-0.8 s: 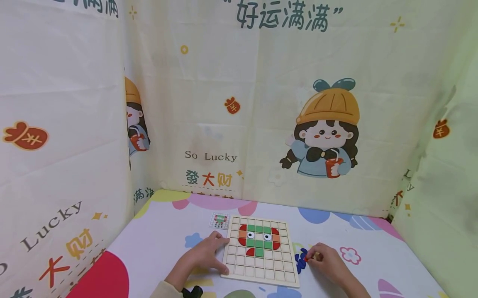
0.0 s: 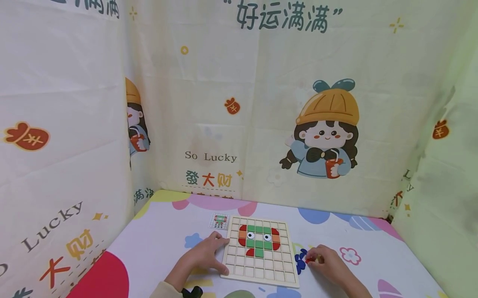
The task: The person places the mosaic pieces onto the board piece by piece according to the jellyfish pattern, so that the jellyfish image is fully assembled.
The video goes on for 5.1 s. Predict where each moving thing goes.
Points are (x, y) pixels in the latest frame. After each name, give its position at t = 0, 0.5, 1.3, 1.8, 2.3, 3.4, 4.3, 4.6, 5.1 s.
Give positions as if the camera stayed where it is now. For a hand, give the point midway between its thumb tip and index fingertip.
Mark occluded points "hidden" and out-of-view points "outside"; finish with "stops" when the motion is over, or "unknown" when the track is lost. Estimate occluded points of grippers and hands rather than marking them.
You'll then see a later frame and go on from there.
red quarter-circle mosaic piece: (308, 260) (314, 258) (313, 257) (296, 255) (277, 254) (270, 255) stops
right hand: (308, 266) (313, 262) (311, 263) (294, 261) (274, 260) (270, 259) (280, 255) (300, 256) (306, 257)

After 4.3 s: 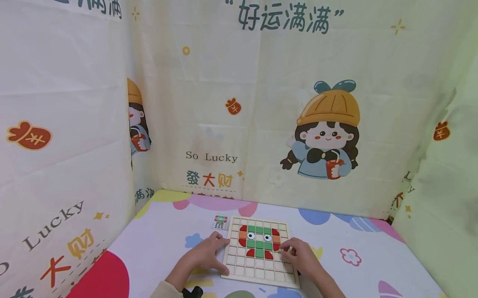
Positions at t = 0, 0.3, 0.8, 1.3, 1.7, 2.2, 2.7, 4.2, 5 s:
blue half-oval mosaic piece: hidden hidden (305, 253) (304, 253) (304, 254) (302, 254) (281, 258) (270, 264) (270, 264)
right hand: (280, 256) (300, 257) (306, 258) (304, 258) (304, 259) (301, 259) (278, 265) (301, 264) (304, 267)

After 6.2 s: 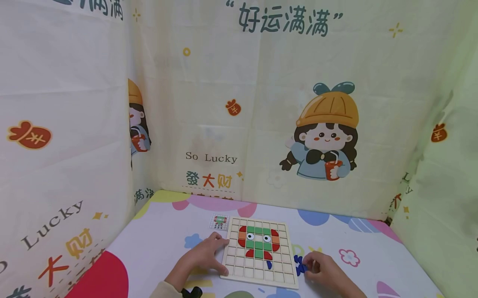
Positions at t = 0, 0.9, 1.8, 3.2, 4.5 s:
blue half-oval mosaic piece: (305, 268) (280, 271) (270, 274) stops
right hand: (305, 274) (279, 277) (268, 279) (302, 266) (304, 272)

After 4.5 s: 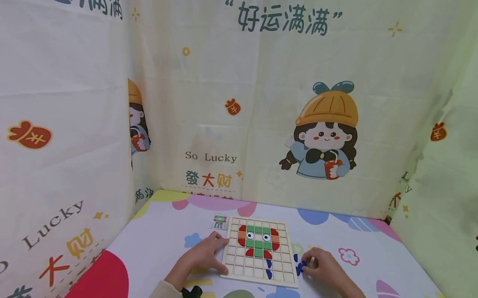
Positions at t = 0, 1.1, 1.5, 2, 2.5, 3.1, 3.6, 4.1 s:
blue half-oval mosaic piece: (303, 264) (265, 262) (261, 261) stops
right hand: (303, 271) (260, 268) (257, 267) (277, 259) (297, 264) (296, 261) (301, 262) (302, 265)

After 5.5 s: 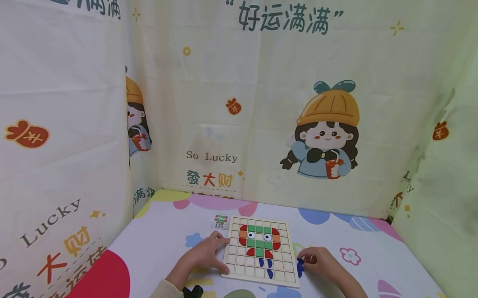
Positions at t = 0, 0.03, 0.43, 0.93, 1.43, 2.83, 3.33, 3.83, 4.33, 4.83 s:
blue half-oval mosaic piece: (301, 262) (301, 262) (302, 260) (278, 265) (265, 270) stops
blue half-oval mosaic piece: hidden hidden hidden hidden hidden hidden (299, 266) (300, 257) (300, 257) (289, 256)
right hand: (301, 268) (301, 268) (302, 267) (277, 271) (262, 277) (287, 269) (298, 273) (299, 264) (299, 263) (287, 263)

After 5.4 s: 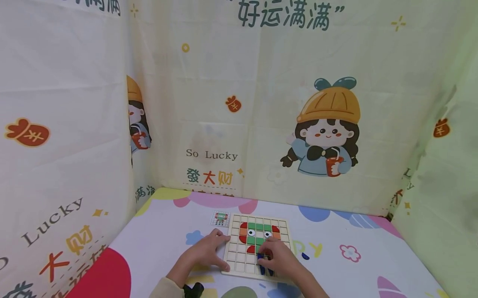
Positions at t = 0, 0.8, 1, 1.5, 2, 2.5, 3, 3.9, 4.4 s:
blue half-oval mosaic piece: (305, 256) (305, 256) (305, 256) (305, 256) (305, 255) (302, 255) (303, 253) (285, 254) (261, 262)
right hand: (256, 262) (250, 262) (257, 260) (283, 259) (304, 261) (304, 260) (302, 258) (282, 260) (258, 269)

